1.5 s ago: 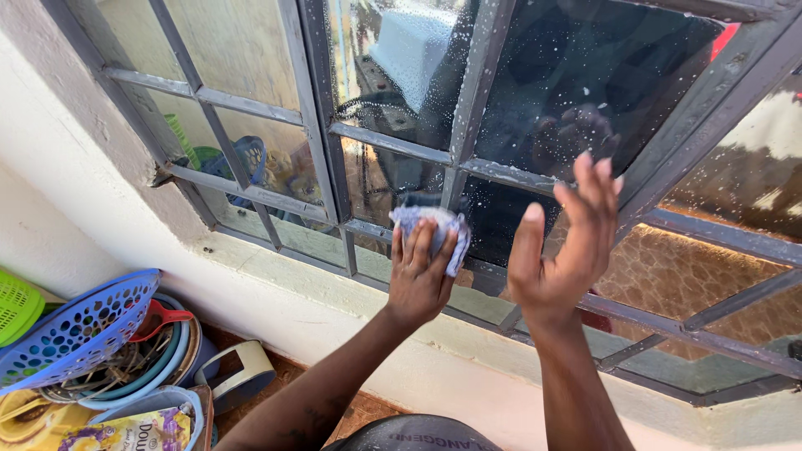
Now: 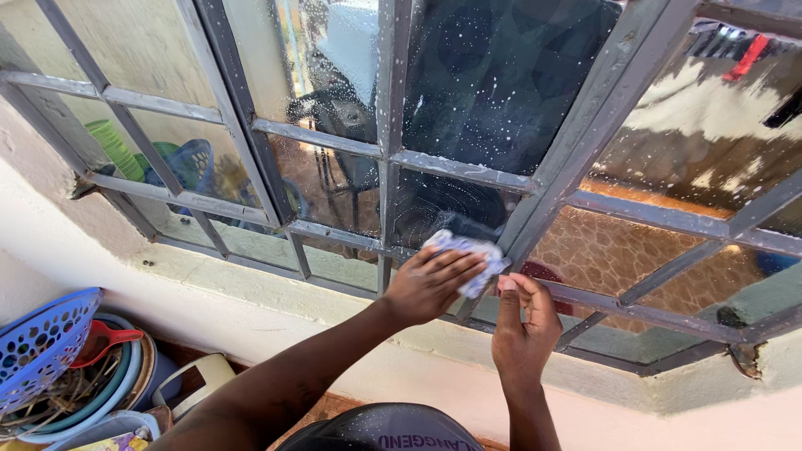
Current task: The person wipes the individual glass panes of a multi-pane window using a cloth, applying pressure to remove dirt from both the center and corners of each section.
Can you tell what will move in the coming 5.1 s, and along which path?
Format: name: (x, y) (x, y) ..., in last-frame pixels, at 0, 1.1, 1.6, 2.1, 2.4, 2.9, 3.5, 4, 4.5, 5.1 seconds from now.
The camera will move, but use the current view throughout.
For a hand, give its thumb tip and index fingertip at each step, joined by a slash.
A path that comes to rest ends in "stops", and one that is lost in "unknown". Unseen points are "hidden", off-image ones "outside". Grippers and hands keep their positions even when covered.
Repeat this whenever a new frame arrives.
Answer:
white and purple patterned cloth: (465, 261) (480, 303) (534, 157) (563, 110) (590, 175) (593, 163) (676, 138) (701, 131) (652, 123) (682, 150)
left hand: (463, 292)/(481, 262) (473, 369)/(471, 315) (436, 323)/(436, 305) (433, 320)/(435, 307) (454, 338)/(455, 325) (462, 346)/(464, 329) (463, 351)/(462, 334) (458, 354)/(461, 336) (454, 352)/(454, 336) (437, 349)/(441, 330)
right hand: (508, 288)/(509, 279) (500, 294)/(479, 283) (495, 178)/(561, 133) (517, 151)/(584, 94) (564, 207)/(642, 146) (571, 207)/(625, 149) (614, 190)/(683, 123) (648, 182)/(726, 101) (603, 172)/(679, 99) (631, 175)/(699, 105)

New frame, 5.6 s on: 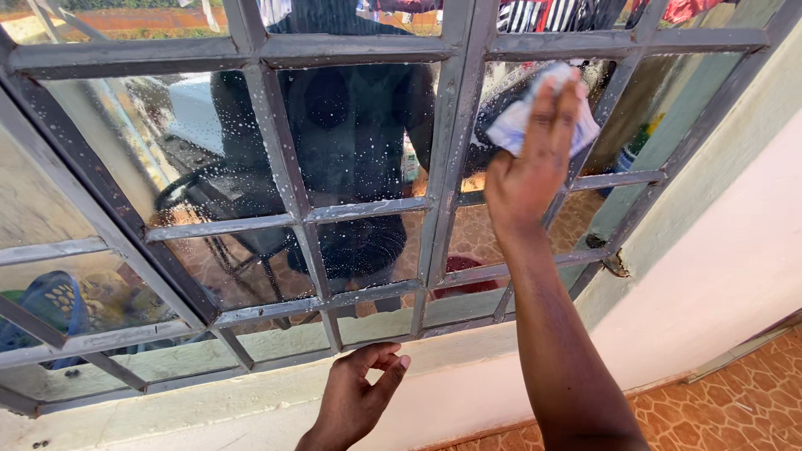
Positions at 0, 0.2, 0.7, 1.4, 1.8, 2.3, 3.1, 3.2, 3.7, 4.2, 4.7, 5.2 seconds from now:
white and purple patterned cloth: (544, 115) (502, 171) (540, 197) (639, 155) (635, 144) (695, 124) (658, 165) (674, 134) (629, 125) (624, 135) (612, 166) (622, 157)
left hand: (406, 360)/(400, 344) (414, 369)/(410, 347) (433, 363)/(426, 345) (523, 317)/(503, 308) (541, 318)/(521, 309) (541, 321)/(523, 309) (533, 328)/(515, 317) (518, 326)/(500, 316) (518, 325)/(504, 317) (516, 333)/(502, 321) (515, 321)/(501, 311) (519, 324)/(507, 314)
right hand: (521, 154)/(559, 85) (480, 196)/(492, 140) (515, 223)/(530, 169) (623, 184)/(657, 135) (610, 173)/(640, 125) (653, 158)/(690, 103) (635, 181)/(649, 141) (650, 159)/(668, 120) (602, 154)/(630, 114) (599, 162)/(623, 119) (582, 187)/(609, 143) (596, 176)/(626, 135)

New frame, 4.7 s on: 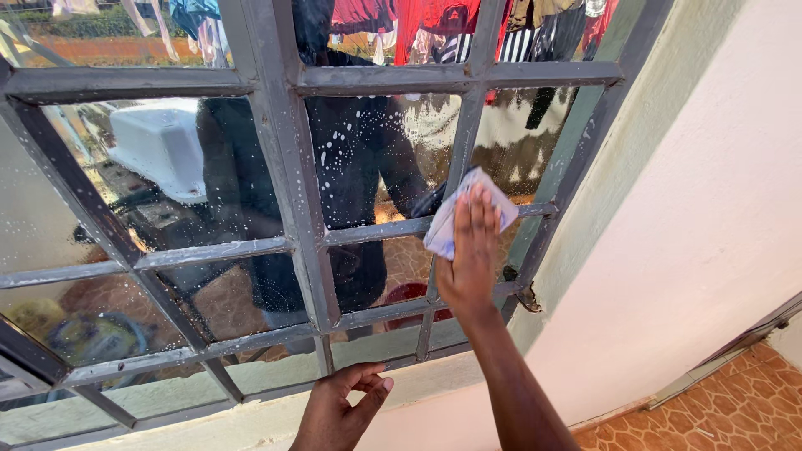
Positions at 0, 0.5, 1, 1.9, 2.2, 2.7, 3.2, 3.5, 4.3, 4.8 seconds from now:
white and purple patterned cloth: (470, 213) (481, 203) (505, 208) (482, 241) (495, 241) (525, 239) (491, 255) (443, 271) (429, 296) (406, 271)
left hand: (390, 384)/(383, 370) (399, 385)/(392, 372) (390, 391)/(385, 376) (371, 395)/(368, 378) (369, 394)/(367, 376) (377, 405)/(375, 386) (369, 410)/(366, 389) (358, 404)/(353, 385) (353, 412)/(350, 391) (327, 423)/(324, 405)
right hand: (442, 236)/(463, 189) (458, 223)/(482, 179) (469, 227)/(497, 185) (447, 254)/(488, 230) (471, 254)/(512, 229) (497, 244)/(538, 229) (465, 268)/(501, 246) (419, 283)/(453, 259) (406, 312)/(434, 277) (376, 289)/(413, 259)

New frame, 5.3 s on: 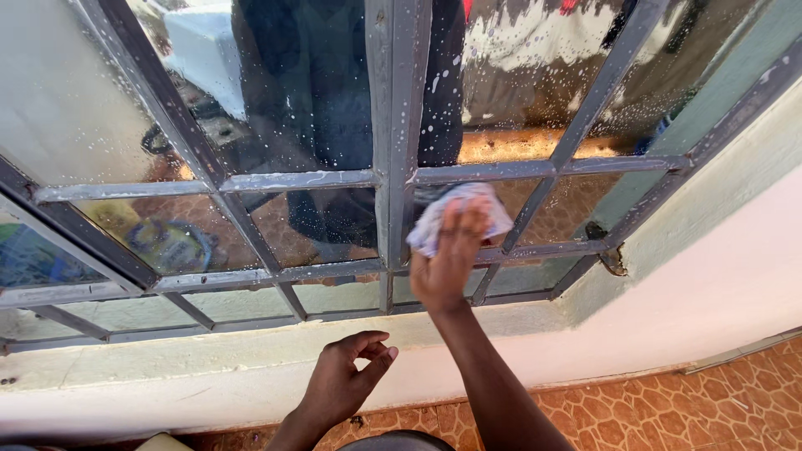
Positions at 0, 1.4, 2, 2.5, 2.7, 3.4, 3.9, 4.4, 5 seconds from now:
white and purple patterned cloth: (459, 219) (423, 250) (447, 263) (468, 268) (472, 266) (527, 250) (449, 64) (411, 99) (404, 148)
left hand: (393, 349)/(386, 332) (388, 344)/(382, 323) (393, 345)/(387, 326) (396, 342)/(391, 322) (395, 338)/(388, 319) (397, 340)/(394, 315) (405, 334)/(405, 318) (395, 339)/(396, 326) (370, 333)/(371, 321)
right hand: (423, 238)/(456, 204) (400, 272)/(415, 234) (430, 287)/(439, 249) (445, 283)/(465, 253) (444, 280)/(473, 251) (545, 253)/(533, 218) (412, 105)/(459, 32) (376, 153)/(413, 77) (367, 180)/(370, 114)

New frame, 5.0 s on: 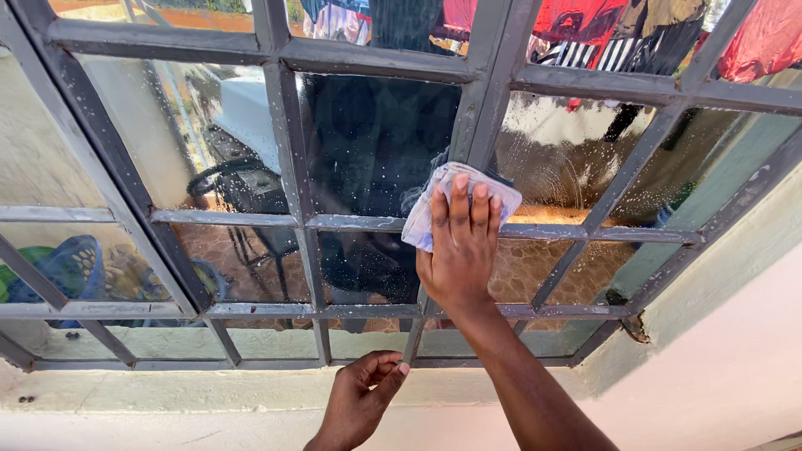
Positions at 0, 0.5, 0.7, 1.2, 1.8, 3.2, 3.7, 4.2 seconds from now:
white and purple patterned cloth: (459, 205) (448, 211) (426, 142) (349, 157) (321, 212) (308, 69) (242, 31) outside
left hand: (405, 368)/(404, 358) (401, 354)/(399, 340) (397, 347)/(396, 333) (314, 238)/(288, 195) (313, 272)/(310, 226) (373, 116)/(328, 39) (312, 59)/outside outside
right hand: (424, 228)/(437, 178) (419, 239)/(422, 191) (409, 181)/(408, 122) (336, 188)/(344, 129) (297, 240)/(312, 186) (386, 253)/(383, 231) (415, 203)/(408, 188) (493, 89)/(492, 66)

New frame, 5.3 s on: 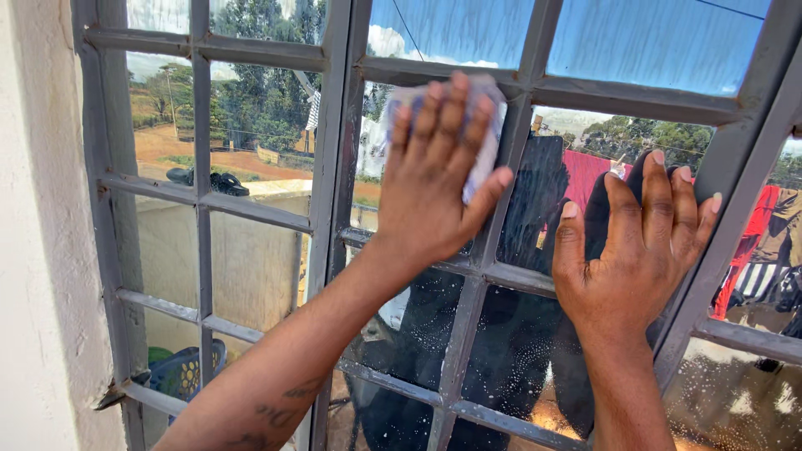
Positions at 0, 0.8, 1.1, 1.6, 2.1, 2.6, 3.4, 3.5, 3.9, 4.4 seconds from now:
white and purple patterned cloth: (445, 132) (398, 161) (418, 158) (456, 191) (460, 199) (528, 173) (581, 169) (642, 148) (560, 169) (546, 152)
left hand: (502, 176)/(478, 98) (440, 201)/(418, 132) (470, 206)/(456, 142) (493, 245)/(487, 183) (481, 242)/(485, 197) (566, 224)/(553, 174) (631, 227)/(622, 152) (683, 214)/(678, 138) (604, 218)/(585, 151) (595, 198)/(563, 136)
right hand: (573, 210)/(610, 184) (582, 213)/(607, 193) (580, 213)/(606, 198) (590, 216)/(616, 198) (591, 223)/(616, 206) (616, 262)/(655, 245) (668, 294)/(705, 261) (672, 299)/(712, 264) (657, 299)/(691, 262) (643, 307)/(677, 271)

